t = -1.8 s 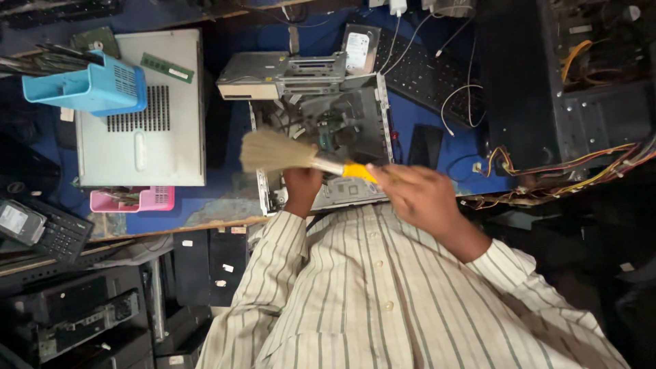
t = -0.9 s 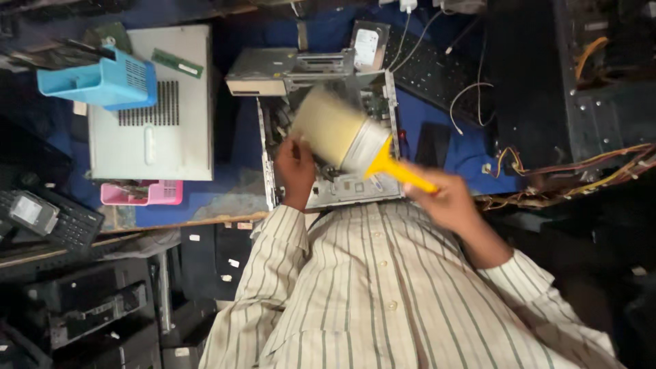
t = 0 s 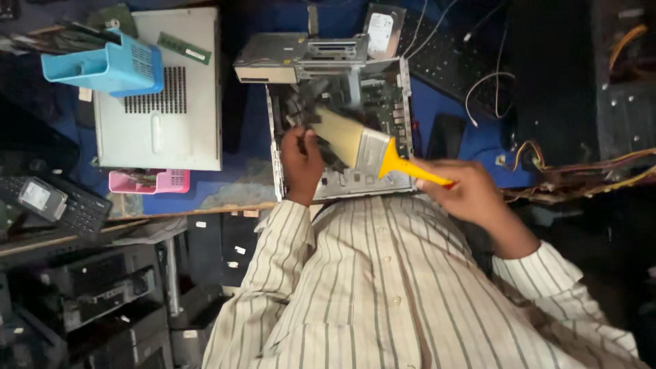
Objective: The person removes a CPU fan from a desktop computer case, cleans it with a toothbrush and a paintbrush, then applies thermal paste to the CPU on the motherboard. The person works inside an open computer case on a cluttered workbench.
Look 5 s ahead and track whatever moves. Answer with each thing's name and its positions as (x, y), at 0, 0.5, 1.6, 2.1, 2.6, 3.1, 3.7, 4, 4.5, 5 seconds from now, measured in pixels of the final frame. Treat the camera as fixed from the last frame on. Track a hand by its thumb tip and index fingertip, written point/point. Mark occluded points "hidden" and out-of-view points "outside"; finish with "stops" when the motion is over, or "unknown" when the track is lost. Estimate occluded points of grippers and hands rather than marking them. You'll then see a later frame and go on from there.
yellow-handled paintbrush: (373, 152) (403, 127) (320, 165) (397, 115) (320, 132) (320, 153) (304, 154) (305, 155) (289, 151) (305, 143)
black plastic fan shroud: (323, 113) (300, 115) (271, 99) (267, 112) (271, 126) (273, 130) (283, 133) (288, 135) (289, 132) (289, 139)
left hand: (311, 135)/(307, 133) (279, 137)/(277, 138) (251, 136)/(248, 135) (244, 139)/(241, 139) (247, 147)/(247, 146) (247, 153)/(247, 150) (262, 152)/(260, 150) (268, 157)/(265, 154) (272, 152)/(268, 151) (266, 156)/(264, 156)
right hand: (421, 180)/(418, 156) (429, 165)/(431, 143) (369, 185)/(364, 169) (411, 162)/(422, 144) (358, 181)/(358, 166) (372, 184)/(371, 164) (346, 195)/(344, 173) (348, 191)/(349, 174) (340, 202)/(331, 181) (349, 183)/(350, 162)

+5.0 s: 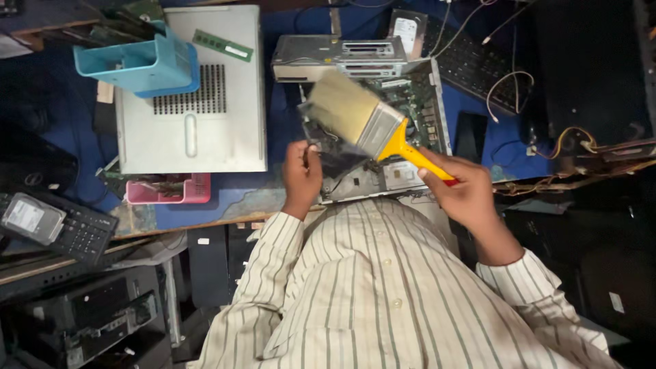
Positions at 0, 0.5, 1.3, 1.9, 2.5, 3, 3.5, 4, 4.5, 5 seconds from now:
yellow-handled paintbrush: (380, 131) (460, 100) (499, 121) (499, 117) (516, 122) stops
black plastic fan shroud: (333, 133) (231, 124) (207, 141) stops
white and blue toothbrush: (414, 154) (414, 154) (414, 154) (414, 154) (414, 154) (414, 154) (414, 154) (413, 158) (301, 167) (287, 168)
blue and red screwdriver: hidden hidden hidden hidden (458, 127) (458, 127) (458, 127) (470, 143) (483, 144) (483, 117)
left hand: (315, 150)/(312, 150) (211, 146)/(210, 144) (177, 197)/(167, 201) (338, 174)/(327, 163) (370, 184)/(363, 174) (375, 192)/(368, 181) (384, 195)/(379, 182) (424, 149)/(408, 158) (313, 176)/(304, 173) (294, 176)/(284, 162)
right hand: (423, 173)/(424, 151) (473, 149)/(485, 133) (492, 157)/(502, 149) (493, 151)/(506, 143) (526, 152)/(540, 142) (483, 165)/(490, 151) (458, 134)/(461, 127) (468, 156)/(473, 160) (485, 160)/(485, 155) (507, 126)/(519, 108)

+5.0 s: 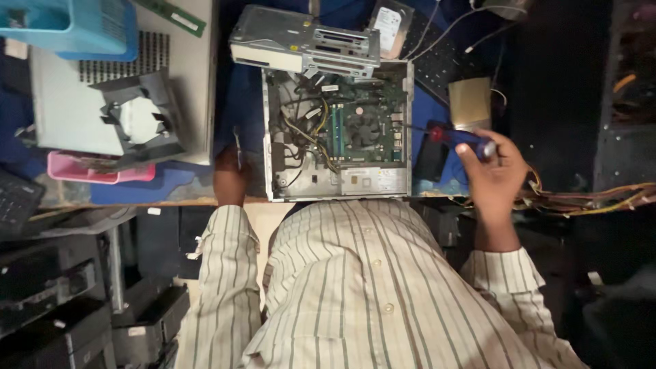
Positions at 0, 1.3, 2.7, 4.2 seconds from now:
blue and red screwdriver: (441, 134) (413, 143) (398, 133) (397, 134)
left hand: (245, 162)/(235, 146) (247, 174)/(245, 164) (398, 147)/(404, 134) (403, 149)/(395, 134)
right hand: (462, 148)/(477, 132) (420, 142)/(428, 132) (394, 140)/(407, 126) (401, 142)/(408, 136)

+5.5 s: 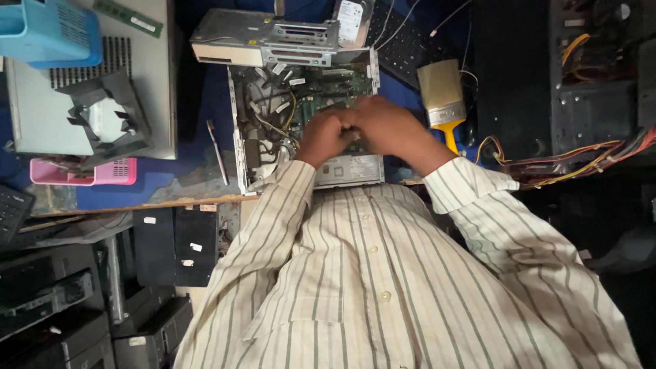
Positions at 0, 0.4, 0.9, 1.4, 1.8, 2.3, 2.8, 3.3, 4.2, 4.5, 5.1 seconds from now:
blue and red screwdriver: (351, 127) (351, 129) (351, 133) (347, 129) (343, 134) (349, 119) (350, 121) (358, 116) (357, 118) stops
left hand: (356, 136)/(356, 124) (360, 132)/(355, 124) (359, 140)/(357, 130) (358, 140)/(356, 126) (356, 143)/(355, 131) (353, 127)/(352, 119) (352, 133)/(357, 116) (354, 133)/(358, 113) (354, 132)/(365, 109) (356, 131)/(362, 112) (363, 140)/(367, 112)
right hand: (361, 138)/(343, 127) (350, 131)/(360, 126) (362, 135)/(339, 127) (348, 137)/(348, 125) (360, 136)/(339, 130) (343, 116)/(361, 110) (352, 128)/(348, 108) (349, 123)/(360, 103) (357, 126)/(359, 104) (364, 128)/(365, 95) (356, 129)/(370, 114)

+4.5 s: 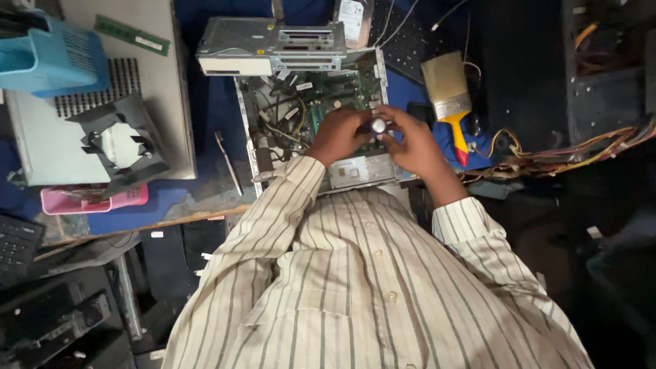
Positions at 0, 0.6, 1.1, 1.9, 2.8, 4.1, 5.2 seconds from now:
right hand: (379, 138)/(378, 107) (369, 139)/(382, 123) (373, 145)/(384, 119) (374, 146)/(381, 120) (378, 137)/(389, 110) (379, 145)/(396, 126) (378, 140)/(389, 121)

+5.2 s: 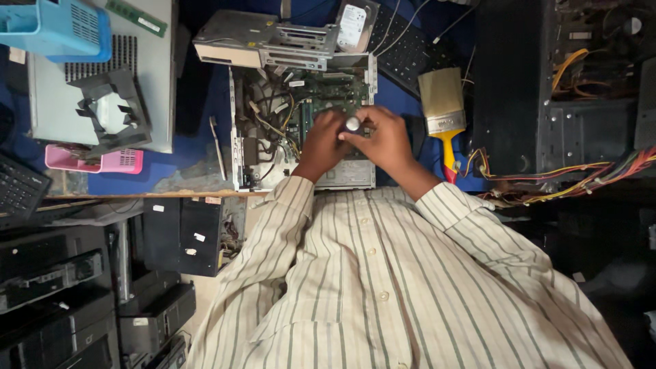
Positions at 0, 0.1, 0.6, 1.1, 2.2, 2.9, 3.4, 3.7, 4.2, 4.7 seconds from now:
blue and red screwdriver: (351, 126) (348, 125) (346, 128) (347, 128) (335, 125) (317, 82) (317, 83) (317, 85) (316, 91) (321, 94)
left hand: (349, 140)/(349, 115) (350, 142)/(349, 114) (353, 142)/(351, 121) (344, 140)/(349, 119) (331, 134)/(337, 109) (315, 104)/(314, 75) (316, 101)/(316, 74) (317, 102)/(317, 76) (316, 103)/(316, 83) (318, 104)/(315, 87)
right hand: (343, 135)/(356, 118) (345, 137)/(349, 113) (343, 142)/(360, 126) (349, 140)/(348, 115) (323, 131)/(333, 107) (307, 95)/(312, 64) (306, 93)/(311, 63) (307, 96)/(311, 66) (304, 100)/(308, 72) (303, 101)/(323, 85)

